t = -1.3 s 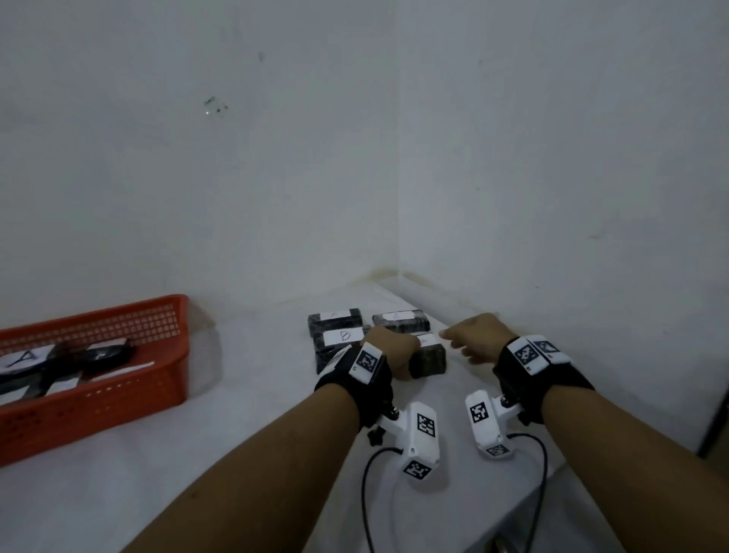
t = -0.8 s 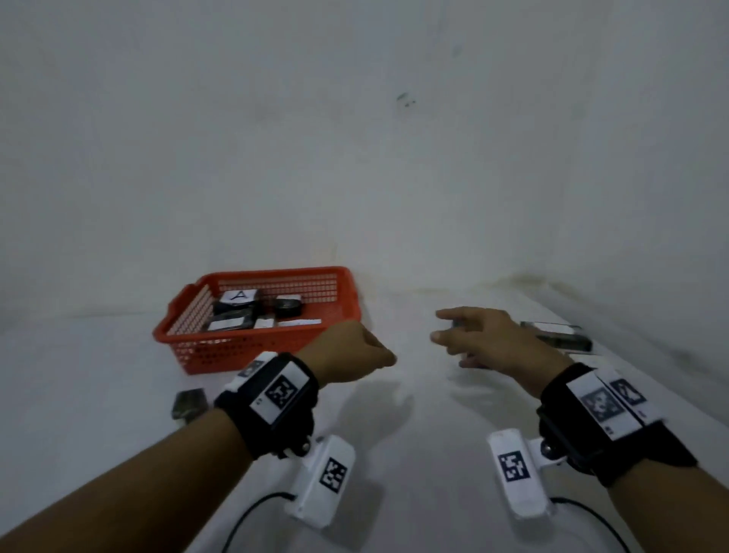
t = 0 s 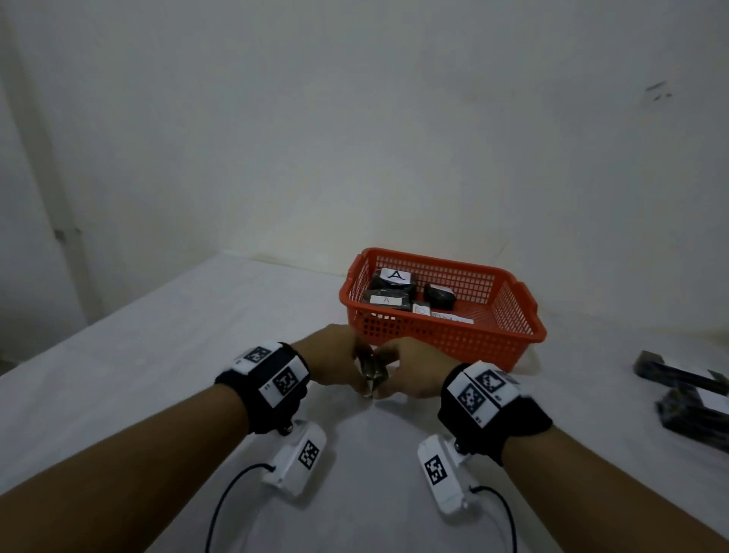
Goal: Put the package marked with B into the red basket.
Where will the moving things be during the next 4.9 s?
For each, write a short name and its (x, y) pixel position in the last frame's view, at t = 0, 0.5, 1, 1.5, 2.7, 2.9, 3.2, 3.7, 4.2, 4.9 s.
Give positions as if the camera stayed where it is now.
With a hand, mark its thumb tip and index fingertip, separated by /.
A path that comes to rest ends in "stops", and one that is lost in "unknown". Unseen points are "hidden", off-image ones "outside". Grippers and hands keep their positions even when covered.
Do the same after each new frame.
small dark package with white B label: (371, 369) (389, 340) (415, 322) (427, 339) (435, 347) (432, 343) (432, 344) (435, 343) (428, 338) (436, 350)
left hand: (370, 393)/(373, 363) (385, 339)/(394, 337) (408, 318)/(418, 311) (420, 332)/(425, 322) (422, 339)/(427, 322) (422, 342)/(423, 319) (425, 353)/(423, 317) (423, 337)/(428, 322) (426, 353)/(421, 315) (427, 337)/(430, 321)
right hand: (373, 396)/(370, 362) (390, 343)/(388, 334) (421, 318)/(411, 315) (431, 342)/(423, 331) (437, 340)/(431, 332) (436, 348)/(429, 329) (435, 337)/(425, 343) (438, 338)/(427, 330) stops

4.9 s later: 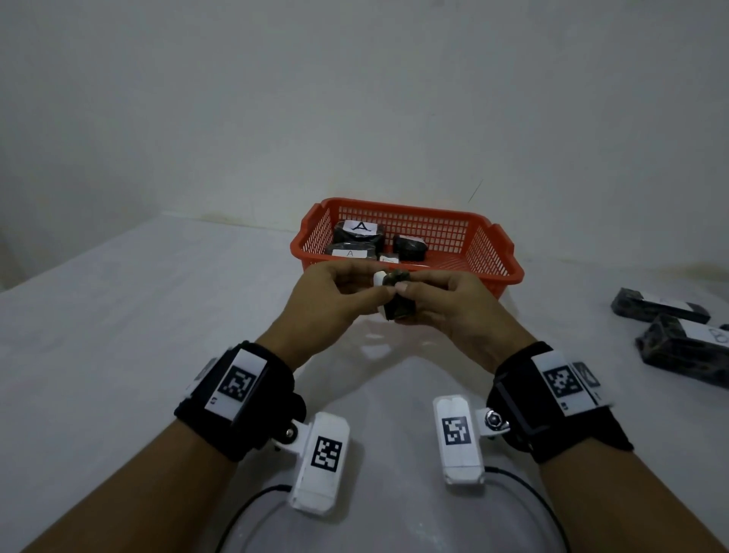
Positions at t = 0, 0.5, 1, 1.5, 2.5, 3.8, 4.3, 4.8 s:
small dark package with white B label: (395, 293) (388, 275) (389, 287) (387, 282) (390, 289) (406, 251) (389, 255) (390, 255)
left hand: (388, 283)/(391, 265) (372, 280)/(378, 258) (372, 283)/(378, 263) (376, 286)/(379, 256) (382, 280)/(376, 264) (325, 202)/(318, 218) (319, 230)/(312, 232) (322, 228)/(312, 224)
right hand: (400, 287)/(389, 279) (402, 273)/(385, 276) (399, 286)/(391, 276) (405, 280)/(397, 272) (402, 283)/(395, 283) (412, 241)/(418, 248) (392, 266)/(403, 270) (392, 266)/(402, 270)

